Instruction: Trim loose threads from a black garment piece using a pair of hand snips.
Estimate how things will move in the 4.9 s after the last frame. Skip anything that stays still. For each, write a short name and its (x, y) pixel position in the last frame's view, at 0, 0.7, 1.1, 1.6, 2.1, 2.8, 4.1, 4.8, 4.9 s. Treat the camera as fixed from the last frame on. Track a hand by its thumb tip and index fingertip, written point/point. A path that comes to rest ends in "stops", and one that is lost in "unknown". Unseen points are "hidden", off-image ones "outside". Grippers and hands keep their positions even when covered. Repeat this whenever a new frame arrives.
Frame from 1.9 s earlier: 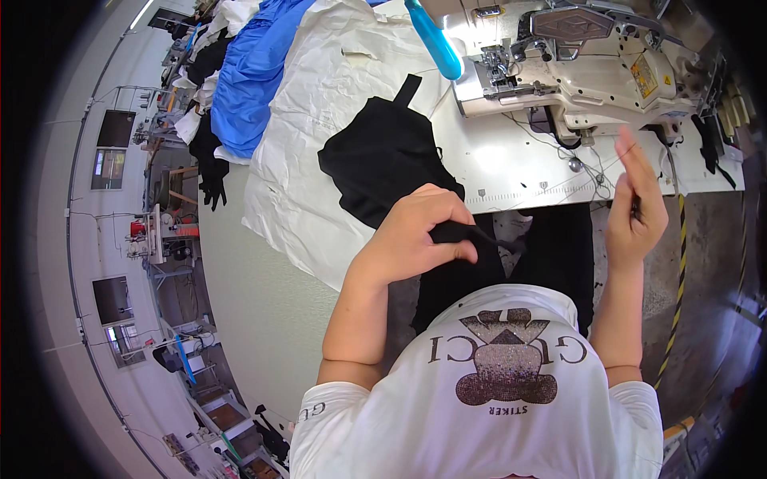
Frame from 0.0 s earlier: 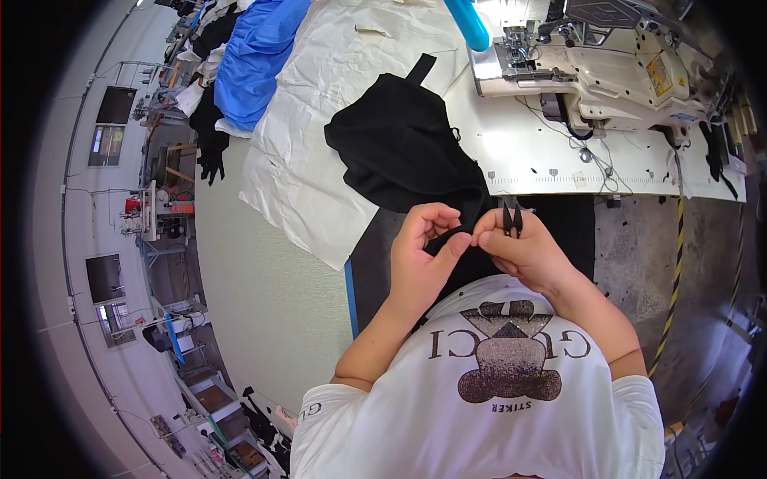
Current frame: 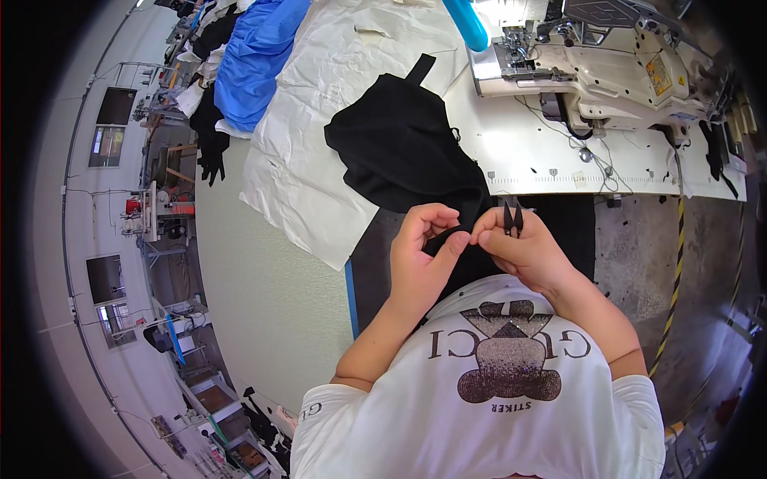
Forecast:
black thread snips: (513, 222) (508, 215) (516, 213) (521, 212) (515, 217) (526, 224) (540, 230) stops
left hand: (466, 232)/(448, 213) (457, 284)/(446, 252) (473, 255)/(455, 239) (426, 231)/(438, 239) (443, 227)/(443, 231) (470, 240)/(465, 233) (476, 254)/(469, 244) (465, 250)/(464, 240) (472, 251)/(469, 242)
right hand: (483, 235)/(482, 243) (480, 240)/(477, 233) (478, 240)/(477, 228) (483, 233)/(487, 222) (479, 238)/(485, 231) (485, 244)/(490, 233) (489, 243)/(505, 232) stops

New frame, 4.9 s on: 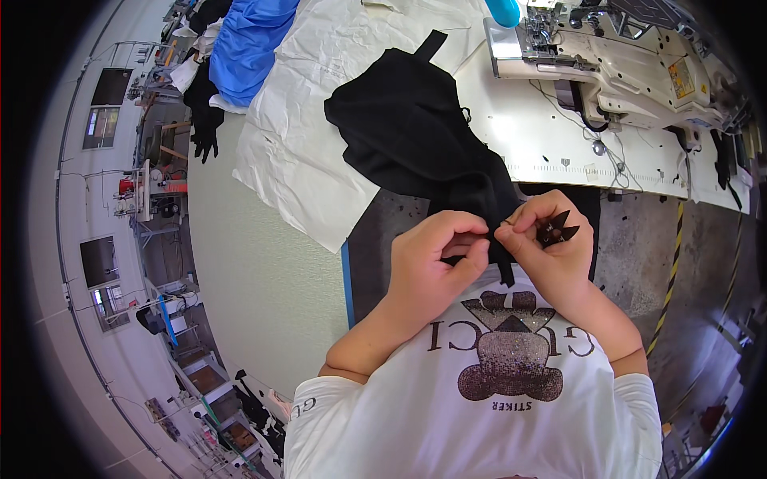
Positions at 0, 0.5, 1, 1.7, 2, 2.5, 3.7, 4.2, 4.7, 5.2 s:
black thread snips: (556, 230) (554, 237) (551, 230) (548, 225) (546, 226) (532, 239) (587, 200) (572, 233) (572, 225) (564, 238)
left hand: (481, 241)/(479, 230) (440, 216)/(440, 211) (484, 234)/(485, 227) (483, 227)/(478, 232) (449, 218)/(445, 218) (474, 255)/(463, 242) (487, 275)/(490, 275) (491, 272)/(497, 274) (489, 277)/(494, 279) (509, 252)/(495, 255)
right hand: (501, 229)/(522, 226) (505, 228)/(521, 231) (502, 228)/(521, 223) (502, 228)/(521, 223) (505, 228)/(519, 223) (501, 242)/(507, 232) (559, 208)/(550, 208) (549, 240)/(552, 225) (543, 233)/(550, 233) (532, 246)/(539, 235)

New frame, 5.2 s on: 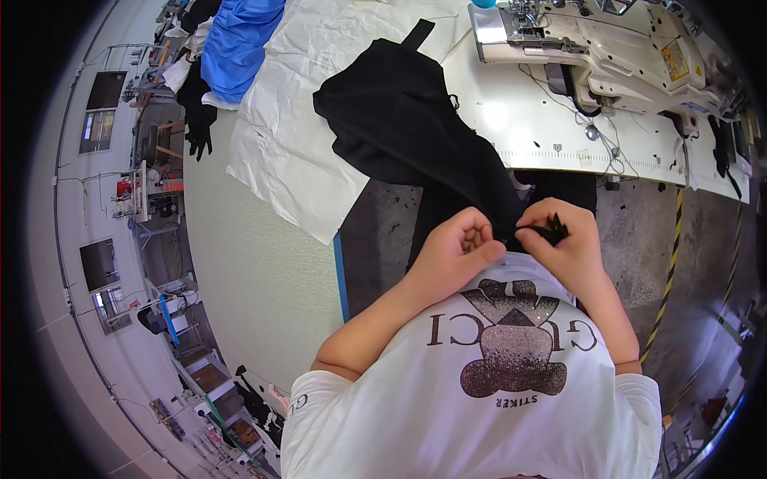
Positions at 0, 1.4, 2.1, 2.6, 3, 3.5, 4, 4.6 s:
black garment piece: (407, 126) (418, 129) (420, 133) (419, 132) (427, 144) (430, 114) (420, 97) (416, 93)
black thread snips: (556, 225) (581, 249) (581, 246) (553, 241) (588, 188) (620, 152) (625, 218) (525, 204)
left hand: (499, 240)/(486, 243) (510, 241)/(499, 243) (507, 242)/(495, 247) (502, 241)/(499, 239) (431, 257)/(438, 250) (507, 175)/(504, 174) (475, 141)/(475, 160) (479, 143)/(480, 154)
right hand: (523, 233)/(529, 222) (554, 231)/(560, 221) (571, 216)/(576, 208) (523, 246)/(532, 224) (562, 196)/(552, 191) (603, 142)/(582, 141) (676, 200)/(563, 201) (538, 171)/(492, 227)

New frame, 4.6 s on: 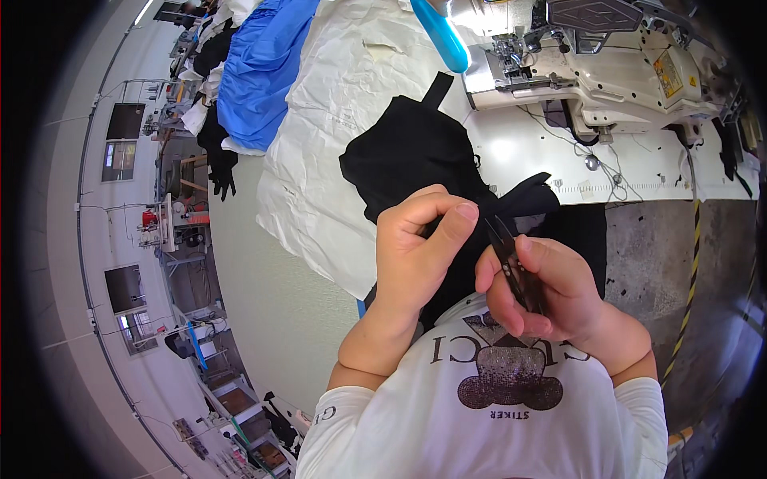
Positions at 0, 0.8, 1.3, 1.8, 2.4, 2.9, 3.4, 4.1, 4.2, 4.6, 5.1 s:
black thread snips: (513, 263) (512, 262) (508, 263) (506, 259) (510, 264) (507, 264) (505, 264) (558, 237) (554, 238) (555, 234) (570, 225)
left hand: (472, 208)/(476, 216) (471, 208)/(473, 218) (465, 201)/(461, 229) (472, 206)/(468, 227) (467, 201)/(463, 228) (463, 201)/(460, 229) (463, 201)/(460, 228) (465, 209)/(464, 226) (465, 209)/(466, 225) (481, 220)/(477, 227) (471, 209)/(469, 224)
right hand: (525, 231)/(484, 285) (524, 228)/(486, 281) (513, 234)/(476, 281) (510, 233)/(482, 280) (516, 237)/(485, 288) (513, 236)/(482, 287) (512, 235)/(480, 286) (564, 239)/(528, 235) (512, 246)/(523, 222) (523, 218)/(539, 214) (542, 204)/(546, 196)

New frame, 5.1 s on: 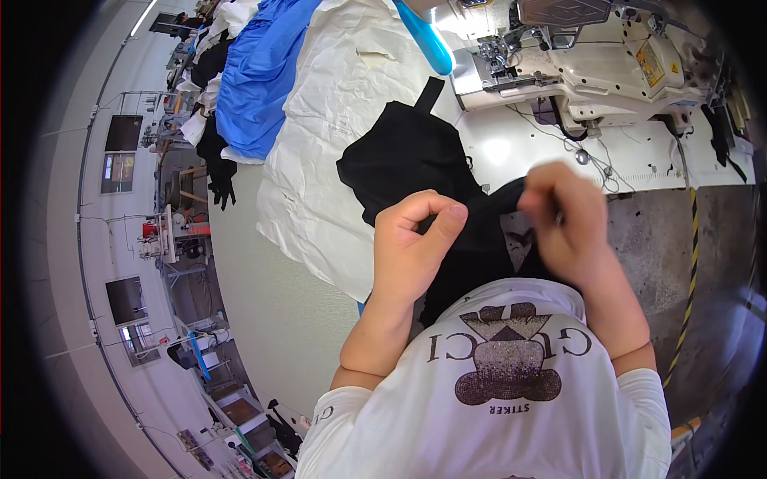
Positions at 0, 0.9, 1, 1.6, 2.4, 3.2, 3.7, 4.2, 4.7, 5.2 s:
black garment piece: (412, 170) (408, 178) (408, 178) (404, 177) (410, 179) (413, 180) (409, 186) (409, 186) (412, 184) (416, 185)
black thread snips: (557, 216) (502, 300) (502, 302) (517, 257) (727, 234) (608, 231) (533, 230) (536, 232) stops
left hand: (461, 204)/(460, 219) (439, 256)/(447, 259) (439, 257)/(446, 261) (445, 283)/(448, 273) (462, 295)/(462, 300) (468, 277)/(476, 283) (473, 243)/(470, 235) (471, 238)/(462, 235) (489, 264)/(477, 255) (415, 234)/(417, 238)
right hand: (530, 197)/(532, 188) (495, 280)/(492, 267) (494, 283)/(490, 269) (476, 262)/(484, 254) (745, 222)/(742, 215) (484, 307)/(508, 264) (511, 255)/(507, 251) (507, 252)/(505, 249) (498, 254)/(500, 254) (501, 252)/(504, 256)

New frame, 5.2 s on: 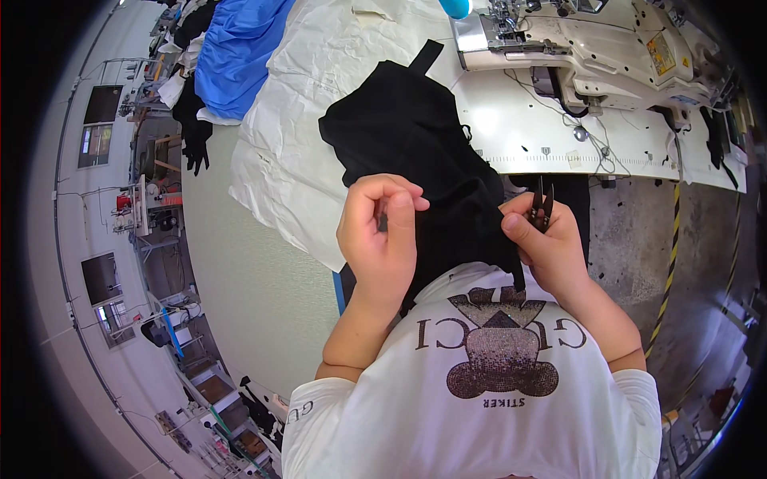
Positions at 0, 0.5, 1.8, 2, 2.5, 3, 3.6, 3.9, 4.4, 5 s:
black thread snips: (542, 206) (540, 209) (534, 238) (545, 221) (541, 224) (541, 240) (538, 254) (526, 231) (535, 223) hidden
left hand: (410, 192)/(411, 197) (476, 227)/(477, 222) (472, 221)/(462, 221) (470, 219)/(462, 212) (402, 183)/(410, 188) (479, 229)/(472, 224) (469, 237)/(463, 233) (469, 246)/(462, 243) (470, 249)/(459, 247) (400, 282)/(387, 277)
right hand: (501, 220)/(503, 225) (495, 224)/(499, 227) (499, 224)/(502, 220) (506, 219)/(506, 219) (504, 216)/(508, 214) (515, 229)/(511, 223) (507, 253)/(501, 234) (502, 246)/(502, 234) (505, 233)/(510, 236) (671, 190)/(667, 186)

